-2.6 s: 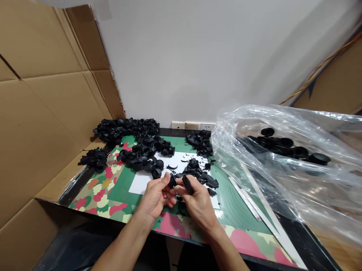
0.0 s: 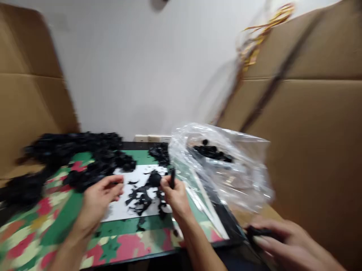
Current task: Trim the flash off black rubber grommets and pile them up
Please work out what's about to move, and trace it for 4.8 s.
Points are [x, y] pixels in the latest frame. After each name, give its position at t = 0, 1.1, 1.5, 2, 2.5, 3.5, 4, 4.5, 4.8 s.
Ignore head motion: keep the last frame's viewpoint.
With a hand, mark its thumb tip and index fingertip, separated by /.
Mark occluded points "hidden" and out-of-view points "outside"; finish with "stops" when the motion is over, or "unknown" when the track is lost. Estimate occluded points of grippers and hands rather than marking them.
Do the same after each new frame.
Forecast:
black pen-shaped trimming knife: [173, 178] [186, 141] [164, 184] [164, 191] [163, 192] [159, 190] [154, 189] [155, 187] [158, 187]
black ribbed rubber grommet: [154, 178] [152, 157] [146, 189] [145, 197] [151, 201] [141, 189] [143, 193] stops
left hand: [126, 185]/[122, 179] [151, 160]/[149, 158] [142, 190]/[145, 189] [138, 192]/[140, 186] [156, 207]/[158, 192] [146, 195]/[137, 184] [142, 189]/[139, 195] [141, 187]/[137, 193] [144, 187]/[144, 183]
right hand: [156, 179]/[158, 186] [185, 145]/[183, 142] [155, 184]/[152, 177] [154, 194]/[151, 194] [155, 192]/[150, 193] [149, 188]/[152, 195] stops

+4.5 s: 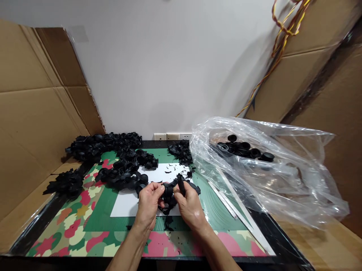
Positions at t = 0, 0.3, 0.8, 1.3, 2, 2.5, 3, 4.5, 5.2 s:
black pen-shaped trimming knife: [181, 185] [184, 186] [185, 187] [174, 196] [188, 160] [175, 199] [176, 198] [167, 206] [177, 201]
black ribbed rubber grommet: [167, 191] [170, 191] [164, 188] [159, 195] [150, 209] [152, 197] [163, 196] [157, 193] [161, 197]
left hand: [168, 184]/[164, 191] [171, 185]/[169, 180] [166, 185]/[163, 180] [166, 194]/[165, 187] [161, 205]/[159, 203] [155, 196]/[148, 192] [165, 189]/[162, 189] [153, 187]/[155, 190] [167, 205]/[169, 191]
right hand: [176, 191]/[177, 193] [176, 189]/[177, 193] [173, 185]/[173, 194] [169, 193]/[168, 202] [187, 165]/[183, 164] [164, 195]/[163, 187] [175, 195]/[167, 197] [165, 198]/[157, 186] [170, 196]/[165, 197]

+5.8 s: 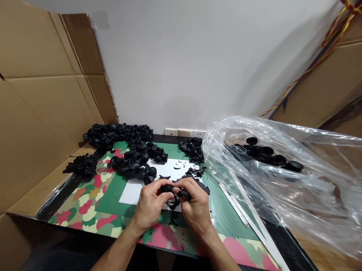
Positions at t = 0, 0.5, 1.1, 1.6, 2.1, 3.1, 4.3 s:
black pen-shaped trimming knife: [184, 195] [177, 188] [201, 178] [184, 196] [204, 178] [193, 187] [195, 188]
black ribbed rubber grommet: [167, 189] [166, 191] [167, 201] [169, 198] [167, 194] [172, 187] [172, 186]
left hand: [172, 192]/[174, 184] [173, 193]/[173, 197] [176, 203]/[174, 201] [175, 197]/[178, 201] [175, 196]/[171, 187] [174, 186]/[171, 179] [177, 193]/[172, 180]
right hand: [179, 188]/[173, 189] [177, 189]/[174, 190] [195, 177]/[193, 175] [176, 192]/[176, 199] [193, 172]/[191, 179] [176, 183]/[179, 191] [178, 184]/[176, 189]

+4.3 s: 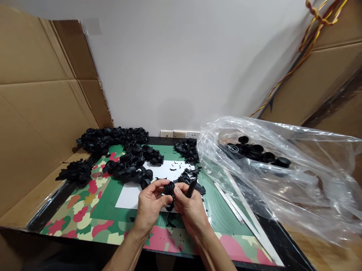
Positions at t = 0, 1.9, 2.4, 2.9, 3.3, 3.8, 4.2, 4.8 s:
black pen-shaped trimming knife: [191, 189] [221, 194] [217, 193] [205, 199] [196, 203] [199, 200] [195, 198] [205, 209]
black ribbed rubber grommet: [169, 189] [183, 185] [174, 188] [165, 190] [166, 198] [167, 198] [162, 197] [158, 198]
left hand: [173, 195]/[168, 183] [192, 190]/[186, 182] unknown
right hand: [174, 186]/[172, 192] [196, 185]/[202, 197] [195, 183]/[192, 194] unknown

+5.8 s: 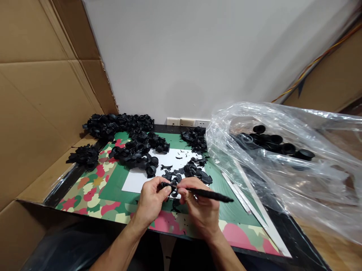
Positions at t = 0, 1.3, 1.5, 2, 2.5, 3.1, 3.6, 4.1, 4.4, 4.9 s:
black pen-shaped trimming knife: [206, 193] [205, 191] [207, 198] [207, 209] [207, 201] [211, 179] [178, 175] [184, 173] [183, 173] [167, 195]
left hand: [173, 188]/[172, 188] [170, 194]/[170, 193] [171, 193]/[171, 193] [170, 193]/[170, 193] [171, 192]/[172, 194] [167, 190]/[166, 188] [165, 187]/[165, 182] [167, 183]/[165, 182] [167, 182]/[166, 184] [165, 183]/[165, 187]
right hand: [181, 187]/[178, 189] [183, 189]/[180, 190] [182, 193]/[179, 192] [181, 197]/[178, 196] [182, 194]/[178, 194] [192, 180]/[189, 182] [167, 182]/[167, 187] [172, 179]/[174, 188] [171, 178]/[173, 187] [179, 189]/[168, 185]

